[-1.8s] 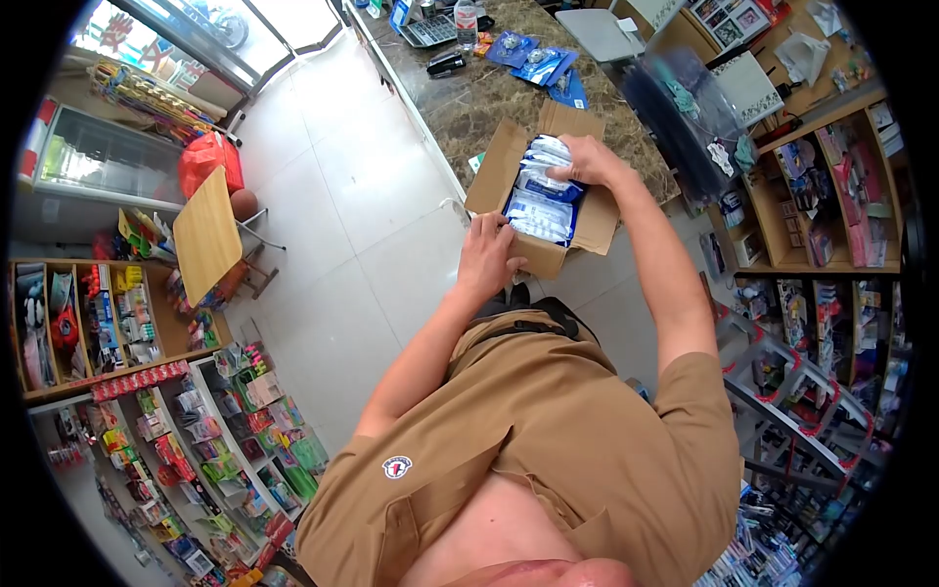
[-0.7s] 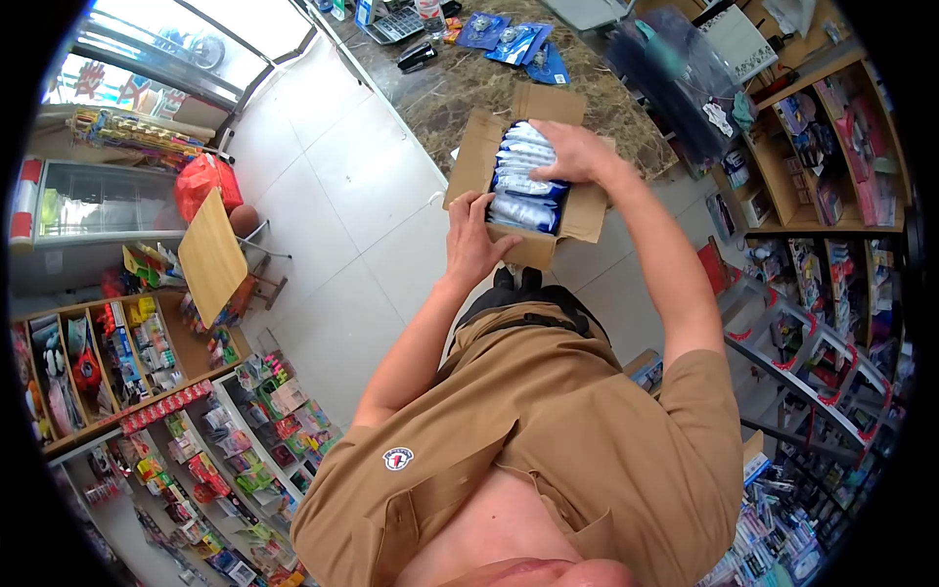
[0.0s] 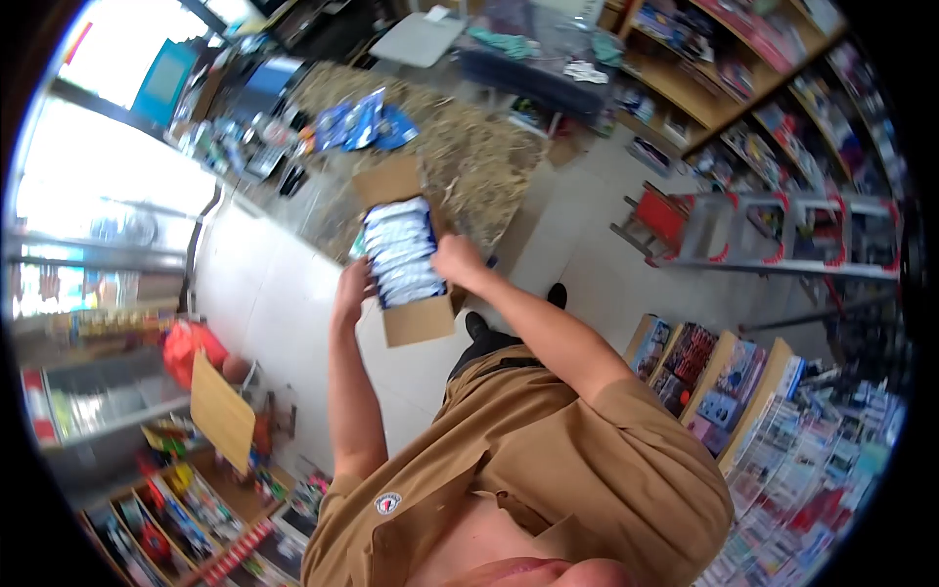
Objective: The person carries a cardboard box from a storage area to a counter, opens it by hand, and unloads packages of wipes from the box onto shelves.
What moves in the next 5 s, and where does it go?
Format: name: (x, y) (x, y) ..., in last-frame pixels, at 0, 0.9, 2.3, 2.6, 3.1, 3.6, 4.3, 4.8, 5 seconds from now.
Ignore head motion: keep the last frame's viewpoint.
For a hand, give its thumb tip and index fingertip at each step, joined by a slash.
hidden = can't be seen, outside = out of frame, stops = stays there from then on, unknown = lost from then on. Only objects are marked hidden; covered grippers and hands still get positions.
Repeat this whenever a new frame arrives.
open cardboard box of wipes: (402, 252) (636, 154) (666, 112) (655, 136) (610, 161) stops
left hand: (365, 260)/(377, 260) (624, 149)/(617, 143) (651, 98)/(645, 98) (639, 123)/(634, 117) (597, 155)/(592, 149) (603, 159)/(599, 153) (638, 135)/(633, 135) (634, 133)/(633, 129) (633, 131)/(630, 127)
right hand: (438, 251)/(443, 254) (664, 163)/(663, 160) (681, 123)/(676, 120) (665, 150)/(659, 142) (619, 168)/(617, 164) (621, 175)/(621, 172) (648, 132)/(646, 131) (656, 111)/(653, 121) (652, 103)/(648, 111)

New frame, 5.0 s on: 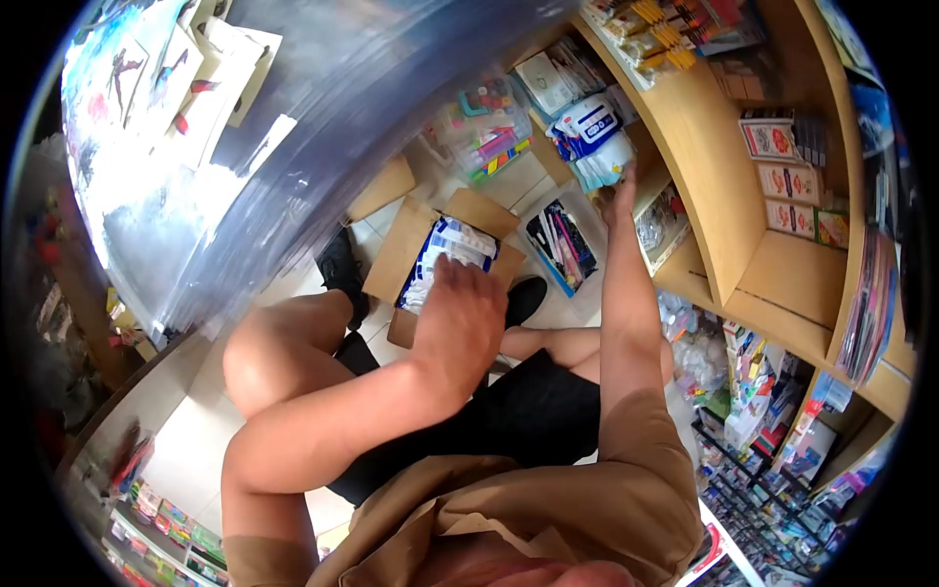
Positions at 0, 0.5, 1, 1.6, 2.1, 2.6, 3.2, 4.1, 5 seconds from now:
bunch of pale blue and green packs: (605, 164) (603, 164) (612, 163) (621, 162) (634, 156) (637, 152) (644, 145) (654, 134) hidden
left hand: (478, 310)/(485, 279) (478, 309)/(475, 281) (478, 309)/(480, 271) (480, 307)/(482, 269) (473, 307)/(470, 279) (475, 306)/(479, 274) (476, 291)/(477, 254) (459, 320)/(461, 279) (440, 347)/(442, 324)
right hand: (630, 161)/(610, 167) (617, 159)/(591, 172) (635, 177)/(621, 172) (634, 168)/(619, 164) (650, 163)/(639, 159) (654, 158)/(639, 149) (657, 122)/(644, 129) (641, 158)/(641, 151) (535, 319)/(531, 304)

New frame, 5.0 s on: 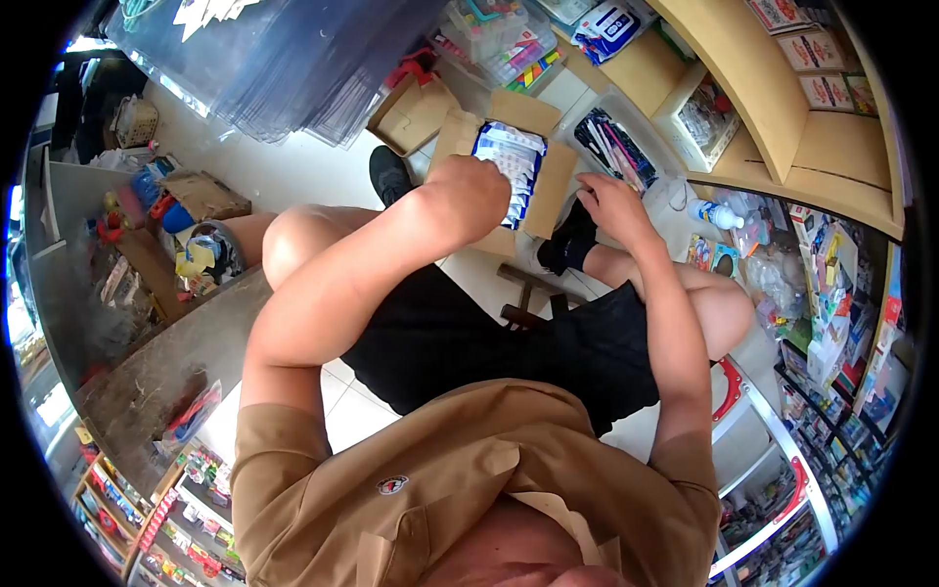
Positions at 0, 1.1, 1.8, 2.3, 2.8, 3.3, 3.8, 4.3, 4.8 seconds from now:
stack of blue and white wipe packs: hidden hidden (495, 149) (542, 168) (585, 234) (597, 212) (546, 236) stops
left hand: (487, 211)/(487, 192) (461, 300)/(470, 285) (490, 269)/(492, 248) (543, 178)/(497, 164) (597, 266)/(566, 199) (611, 231)/(611, 207) (570, 194)/(544, 202) (575, 204)/(531, 195) (555, 188)/(515, 193)
right hand: (587, 194)/(581, 182) (531, 188)/(555, 166) (502, 161)/(503, 116) (535, 171)/(530, 152) (632, 189)/(597, 187) (624, 203)/(609, 188) (570, 227)/(573, 224) (576, 221)/(567, 218) (570, 219)/(563, 217)

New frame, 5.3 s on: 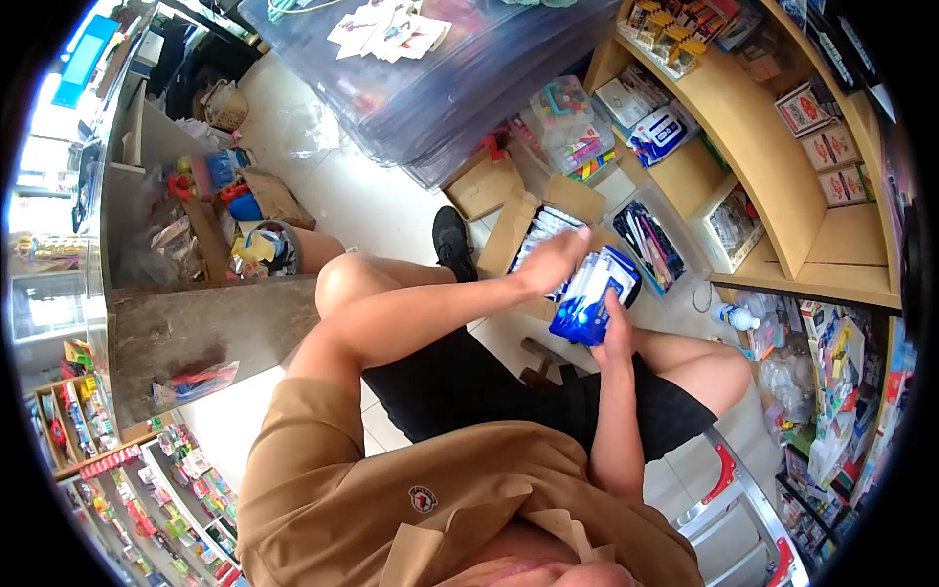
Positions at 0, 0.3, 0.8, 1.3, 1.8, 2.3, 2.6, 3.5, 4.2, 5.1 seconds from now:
stack of blue and white wipe packs: (594, 295) (608, 277) (588, 251) (598, 258) (601, 276) (567, 301) (575, 285) (584, 268) (609, 240) (702, 155)
small empty cardboard box: (483, 183) (485, 181) (504, 205) (494, 202) (501, 185) (490, 189) stops
left hand: (585, 231)/(576, 240) (462, 198)/(449, 193) (480, 200)/(485, 192) (479, 208)/(483, 197) (486, 193)/(479, 177) (522, 238)/(515, 224) (593, 256)/(561, 235) (606, 255)/(578, 249) (627, 237)/(619, 236) (574, 251)/(575, 261)
right hand: (609, 292)/(597, 278) (624, 281)/(607, 269) (599, 269)/(589, 260) (593, 269)/(585, 262) (596, 276)/(590, 267) (589, 279)/(574, 275) (606, 262)/(594, 257) (622, 258)/(609, 249) (637, 264)/(634, 253) (719, 157)/(714, 155)

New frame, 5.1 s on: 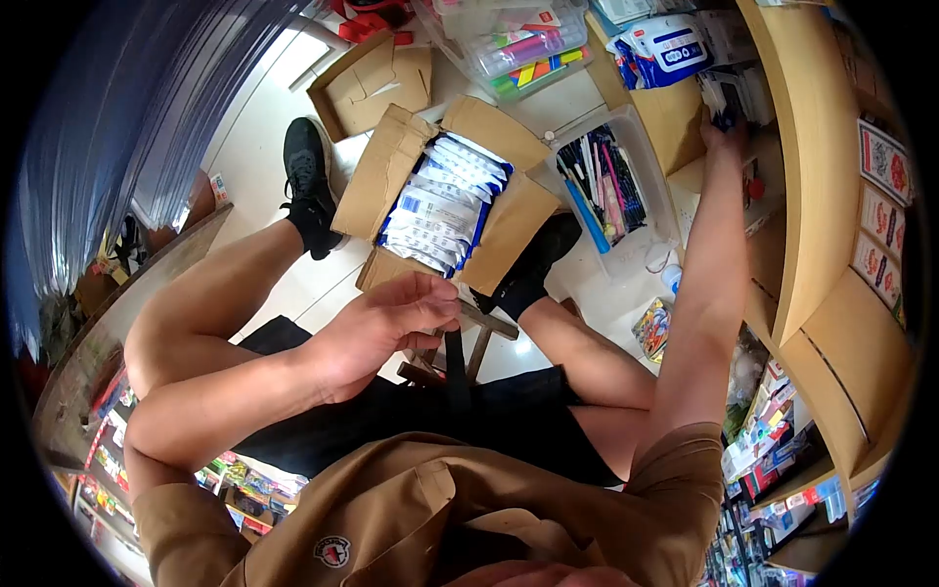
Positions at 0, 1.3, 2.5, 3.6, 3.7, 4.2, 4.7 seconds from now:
stack of blue and white wipe packs: hidden hidden (469, 162) (512, 221) (512, 221) (523, 233) (546, 197)
left hand: (449, 304)/(457, 299) (438, 309)/(455, 309) (415, 395)/(425, 366) (468, 346)/(444, 250) (468, 343)/(453, 258) (488, 340)/(438, 260) (487, 255)/(439, 221)
right hand: (740, 109)/(731, 101) (725, 101)/(706, 90) (428, 229)/(449, 180) (461, 286)/(460, 247) (462, 296)/(468, 251) (532, 259)/(489, 253) (518, 289)/(519, 246)

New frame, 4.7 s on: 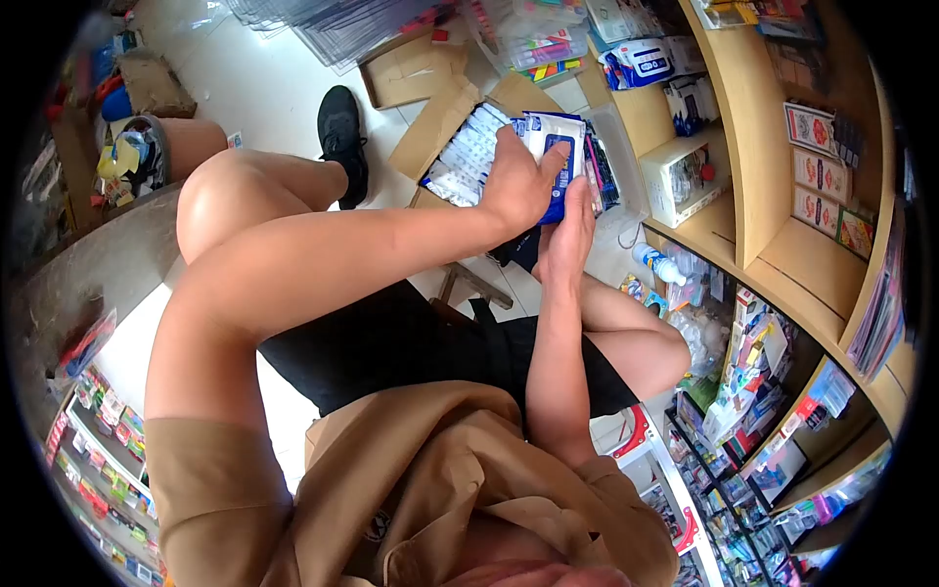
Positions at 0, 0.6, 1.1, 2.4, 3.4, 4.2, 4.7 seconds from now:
bunch of pale blue and green packs: hidden hidden hidden hidden hidden (663, 143) (557, 131)
stack of blue and white wipe packs: (552, 164) (576, 178) (598, 175) (662, 111) stops
left hand: (566, 143)/(516, 136) (584, 167)/(555, 155) (599, 184)/(571, 157) (551, 187)/(555, 178) (534, 185)/(532, 180) (662, 180)/(603, 124) (567, 145)/(550, 125)
right hand: (575, 178)/(563, 163) (615, 199)/(603, 174) (621, 195)/(607, 178) (728, 104)/(723, 98) (726, 103)/(721, 97) (684, 169)/(672, 155) (673, 132)/(650, 117)

